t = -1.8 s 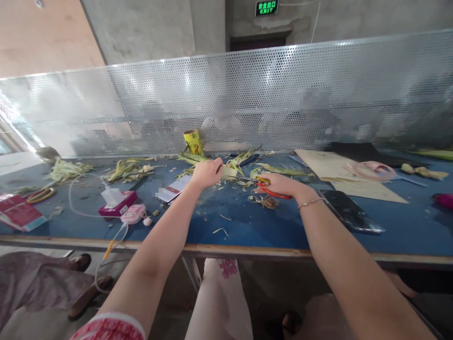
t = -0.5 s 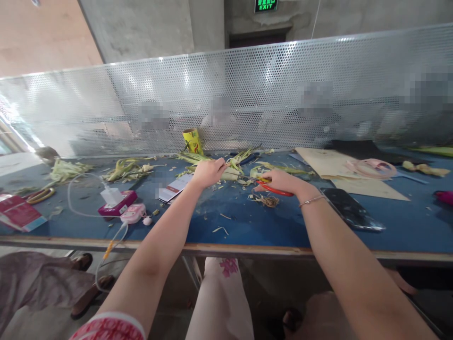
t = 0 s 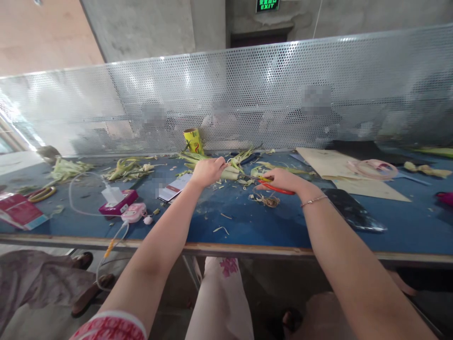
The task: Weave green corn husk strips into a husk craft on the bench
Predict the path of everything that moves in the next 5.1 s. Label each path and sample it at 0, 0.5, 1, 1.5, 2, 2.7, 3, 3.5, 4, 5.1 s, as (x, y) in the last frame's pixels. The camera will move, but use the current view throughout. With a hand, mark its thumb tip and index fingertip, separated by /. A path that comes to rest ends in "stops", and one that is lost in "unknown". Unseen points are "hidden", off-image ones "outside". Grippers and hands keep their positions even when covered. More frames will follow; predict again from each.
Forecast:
green corn husk leaf: (230, 173) (226, 167) (231, 168) (231, 169) (231, 168) (220, 161) (241, 181) (247, 191) (245, 194) (246, 190)
red and yellow handled scissors: (267, 184) (268, 183) (268, 185) (268, 186) (268, 185) (283, 186) stops
left hand: (225, 165)/(221, 166) (220, 160)/(216, 163) (226, 163)/(222, 166) (226, 164)/(222, 166) (226, 164)/(222, 167) (221, 158)/(221, 155) (241, 176)/(240, 168) (245, 187)/(247, 177) (244, 174)/(242, 175) (243, 170)/(241, 170)
right hand: (255, 190)/(269, 187) (256, 187)/(261, 188) (254, 190)/(266, 189) (254, 192)/(266, 190) (256, 190)/(270, 187) (266, 174)/(266, 173) (251, 164)/(252, 170) (248, 172)/(249, 175) (244, 176)/(246, 173) (246, 168)/(247, 169)

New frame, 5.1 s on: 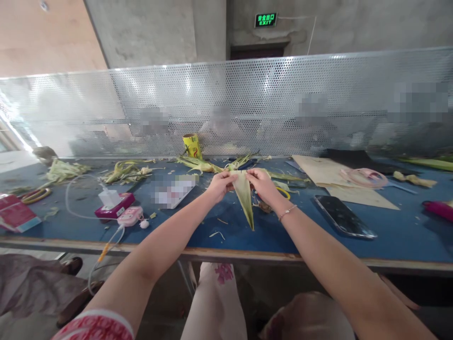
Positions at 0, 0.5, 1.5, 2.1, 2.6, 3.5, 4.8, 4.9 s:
green corn husk leaf: (243, 195) (240, 199) (238, 199) (237, 194) (233, 192) (240, 194) (243, 198) (239, 197)
right hand: (244, 174)/(244, 175) (240, 180)/(242, 179) stops

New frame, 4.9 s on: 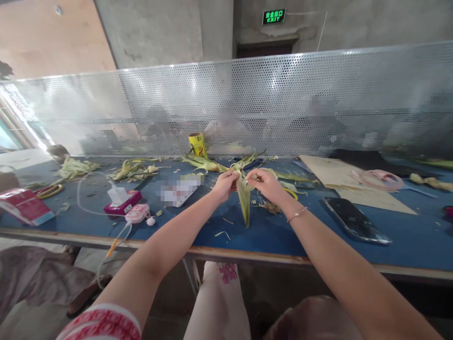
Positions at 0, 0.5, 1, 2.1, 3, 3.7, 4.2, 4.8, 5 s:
right hand: (247, 180)/(247, 180) (246, 181)/(246, 178) (243, 181)/(241, 176) (247, 175)/(247, 174) (248, 178)/(250, 180) (246, 179)/(250, 180) (244, 179)/(248, 181) (239, 180)/(244, 177) (239, 180)/(237, 178)

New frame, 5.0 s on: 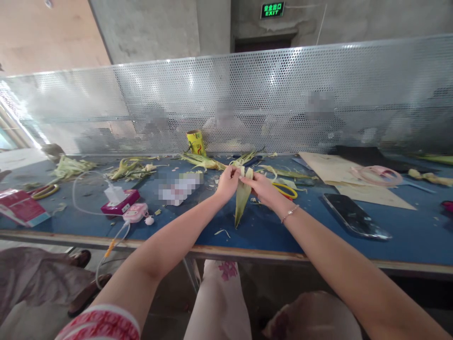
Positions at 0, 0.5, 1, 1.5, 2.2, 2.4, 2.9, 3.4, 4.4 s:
green corn husk leaf: (242, 194) (245, 194) (245, 196) (237, 192) (243, 184) (243, 184) (241, 185) (242, 180) (241, 186)
right hand: (238, 178)/(236, 176) (244, 176)/(243, 178) (244, 176)/(250, 183) (240, 180)/(240, 179) (244, 176)/(242, 175) (245, 175)/(243, 175) (244, 177)/(242, 178) (241, 178)/(240, 178) (244, 182)/(240, 182)

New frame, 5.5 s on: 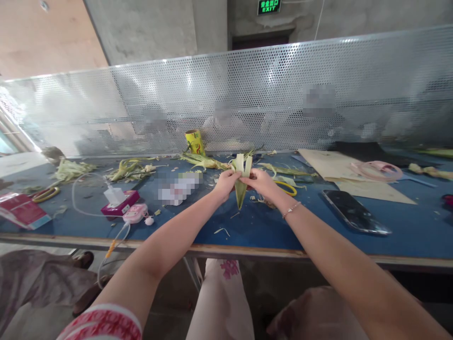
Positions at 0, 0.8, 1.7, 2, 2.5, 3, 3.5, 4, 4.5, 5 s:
right hand: (238, 179)/(241, 177) (236, 181)/(241, 180) (240, 176)/(242, 175) (243, 173)/(242, 173) (244, 173)/(244, 171) (242, 174)/(245, 171) (242, 173)/(248, 169) (240, 175)/(241, 175) (247, 172)/(249, 175) (244, 173)/(247, 175)

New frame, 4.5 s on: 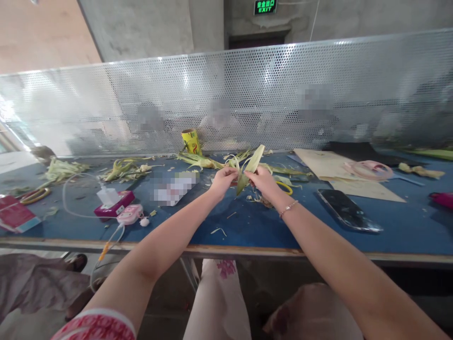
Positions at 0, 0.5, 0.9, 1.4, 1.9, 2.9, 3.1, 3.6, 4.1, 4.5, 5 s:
green corn husk leaf: (244, 174) (245, 174) (246, 172) (248, 171) (244, 166) (249, 167) (251, 169) (254, 170) (269, 168) stops
left hand: (239, 173)/(239, 174) (242, 174)/(241, 175) (242, 171)/(238, 174) (246, 174)/(241, 175) (241, 175)/(235, 174) (246, 177)/(240, 177) (245, 178)/(240, 178) (244, 175)/(242, 178) (241, 174)/(242, 166) (236, 162)/(233, 173) (235, 176)/(238, 166)
right hand: (244, 172)/(246, 175) (241, 173)/(244, 175) (242, 172)/(244, 174) (243, 169)/(246, 170) (240, 178)/(240, 170) (245, 174)/(246, 173) (245, 176)/(246, 175) (251, 179)/(251, 175) (268, 171)/(271, 170) stops

